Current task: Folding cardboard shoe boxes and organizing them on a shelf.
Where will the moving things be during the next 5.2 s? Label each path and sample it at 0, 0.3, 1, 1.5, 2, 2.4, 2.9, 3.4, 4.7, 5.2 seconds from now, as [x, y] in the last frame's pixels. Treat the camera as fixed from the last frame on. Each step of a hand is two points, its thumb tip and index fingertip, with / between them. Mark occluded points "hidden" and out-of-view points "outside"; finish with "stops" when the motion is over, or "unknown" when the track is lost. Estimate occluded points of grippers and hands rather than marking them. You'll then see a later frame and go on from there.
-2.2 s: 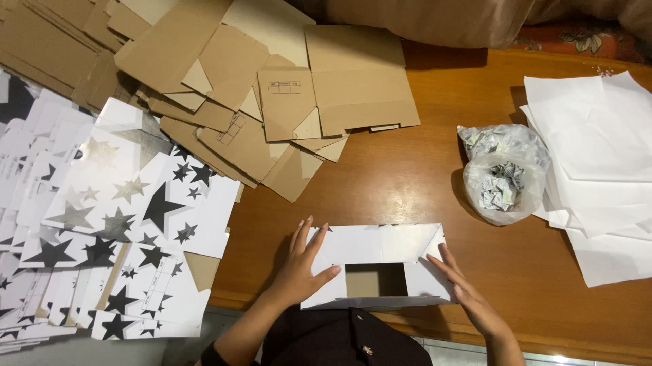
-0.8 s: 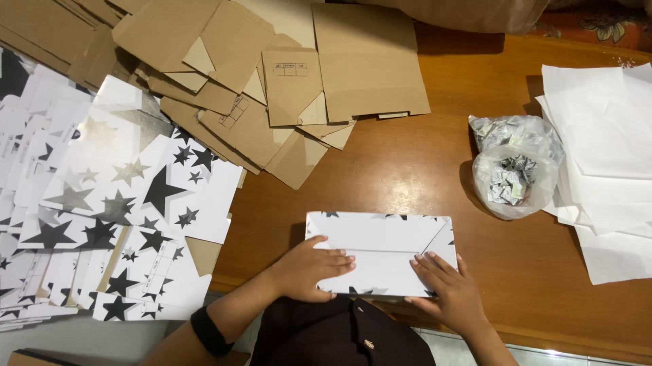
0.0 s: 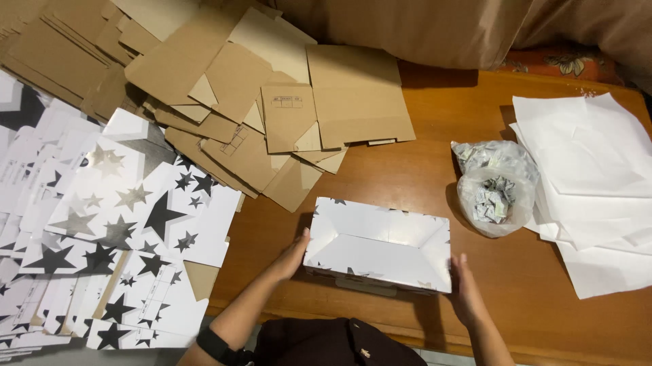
white shoe box with black stars: [378, 246] [374, 233] [417, 280] [437, 259] [415, 268] [408, 272] [398, 266] [384, 289] [433, 183] [433, 183]
left hand: [307, 230]/[311, 229] [305, 232]/[305, 210] [395, 346]/[406, 298] [389, 330]/[395, 286] [357, 278]/[360, 253] [346, 282]/[356, 266] [342, 281]/[344, 270] [339, 320]/[335, 313] unknown
right hand: [464, 257]/[446, 251] [440, 261]/[437, 244] [455, 289]/[483, 248] [501, 269]/[492, 273] [479, 272]/[498, 260] [400, 333]/[398, 329] [418, 310]/[408, 305] [403, 340]/[401, 326] [512, 148]/[506, 145] [508, 138]/[509, 135]

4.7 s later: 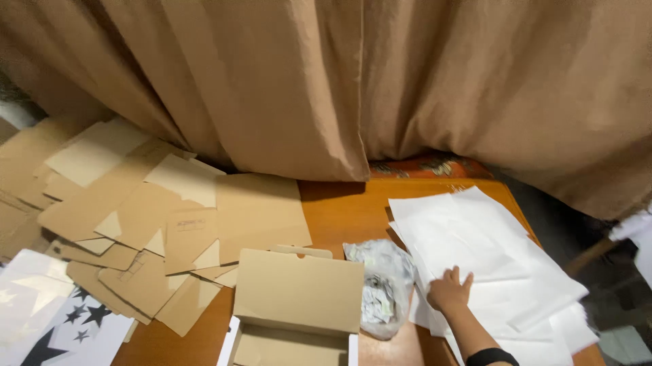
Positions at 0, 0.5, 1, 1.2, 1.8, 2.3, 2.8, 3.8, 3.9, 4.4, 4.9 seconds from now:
white tissue paper sheet: [476, 252] [476, 252] [475, 265] [476, 284] outside outside outside outside outside outside outside
right hand: [435, 291]/[434, 286] [440, 276]/[444, 271] [501, 298]/[505, 291] [528, 354]/[533, 341] outside outside outside outside outside [399, 350]/[402, 336] [412, 346]/[412, 340]

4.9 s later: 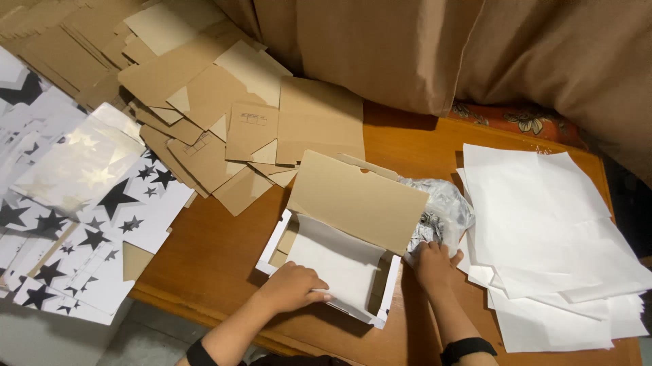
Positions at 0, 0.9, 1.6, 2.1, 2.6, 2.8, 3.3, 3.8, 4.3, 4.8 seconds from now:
white shoe box with black stars: [341, 242] [341, 242] [341, 242] [341, 242] [341, 242] [341, 242] [341, 242] [368, 270] [365, 259] [359, 272]
white tissue paper sheet: [334, 264] [339, 264] [369, 277] [368, 282] [372, 288] [367, 287] stops
small silica gel packet: hidden [443, 272] [420, 284] [407, 295] [407, 292] [390, 290] [374, 286] [361, 280] stops
left hand: [327, 301]/[324, 292] [332, 292]/[330, 287] [363, 281]/[360, 274] [364, 259]/[369, 237] [354, 276]/[352, 275] [351, 287]/[351, 282] [353, 283]/[356, 276] [342, 252]/[344, 224] [348, 269]/[355, 236] [345, 279]/[349, 258]
right hand: [422, 255]/[422, 251] [453, 269]/[455, 266] [431, 282]/[432, 276] [415, 293]/[415, 287] [412, 290]/[413, 284] [398, 289]/[400, 281] [379, 284]/[380, 277] [432, 278]/[451, 266] [428, 258]/[456, 245] [459, 248]/[489, 234]

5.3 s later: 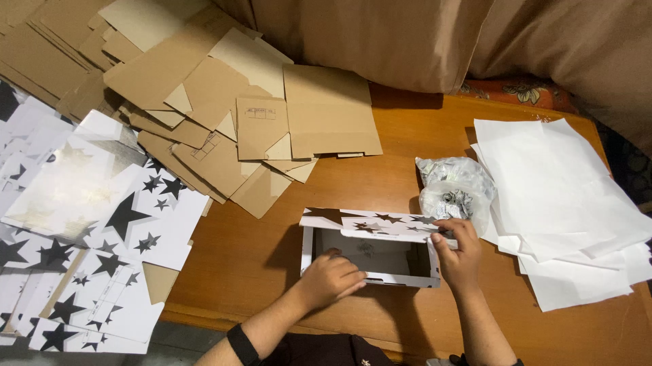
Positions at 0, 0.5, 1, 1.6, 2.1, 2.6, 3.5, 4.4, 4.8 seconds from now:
white shoe box with black stars: [371, 247] [363, 238] [361, 226] [362, 224] [361, 226] [361, 224] [371, 217] [368, 214] [375, 218]
left hand: [361, 285]/[363, 276] [354, 283]/[357, 283] [349, 277]/[353, 273] [345, 269]/[350, 270] [351, 271]/[350, 267] [347, 264]/[355, 255] [334, 252]/[340, 237] [334, 244]/[338, 234] [337, 247]/[345, 237]
right hand: [433, 232]/[438, 224] [402, 267]/[416, 242] [393, 262]/[407, 246] [393, 263]/[405, 248] [394, 269]/[399, 251] [395, 268]/[397, 251] [406, 261]/[409, 241] [401, 252]/[403, 240] [377, 260]/[375, 251]

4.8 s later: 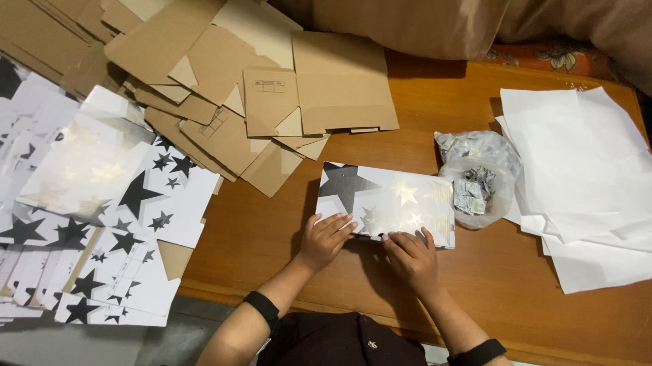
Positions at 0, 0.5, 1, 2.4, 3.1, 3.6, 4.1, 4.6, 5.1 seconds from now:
white shoe box with black stars: [385, 204] [386, 205] [387, 205] [389, 205] [369, 226] [361, 234] [360, 230] [343, 225] [270, 328]
left hand: [347, 234]/[354, 224] [349, 235]/[354, 224] [349, 237]/[355, 225] [353, 236]/[357, 225] [313, 222]/[318, 206] [322, 245]/[317, 227] [339, 253]/[318, 231] [340, 267]/[306, 241] outside
right hand: [388, 247]/[386, 238] [385, 251]/[384, 237] [391, 240]/[399, 223] [424, 246]/[429, 224] [405, 293]/[403, 273] [427, 255]/[435, 231] [414, 257]/[412, 236] [391, 270]/[391, 234] [372, 333]/[359, 283]

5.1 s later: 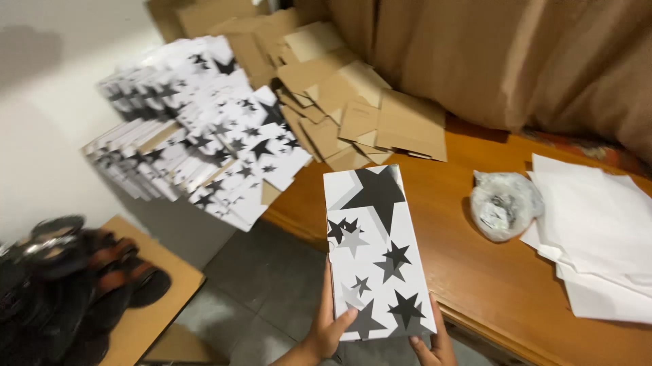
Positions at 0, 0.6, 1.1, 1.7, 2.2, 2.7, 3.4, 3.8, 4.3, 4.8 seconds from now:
white shoe box with black stars: [378, 254] [221, 310] outside outside hidden hidden hidden hidden hidden hidden
left hand: [353, 309]/[332, 257] outside outside unknown
right hand: [411, 334]/[430, 298] [319, 326]/[311, 291] outside/[81, 350] outside unknown

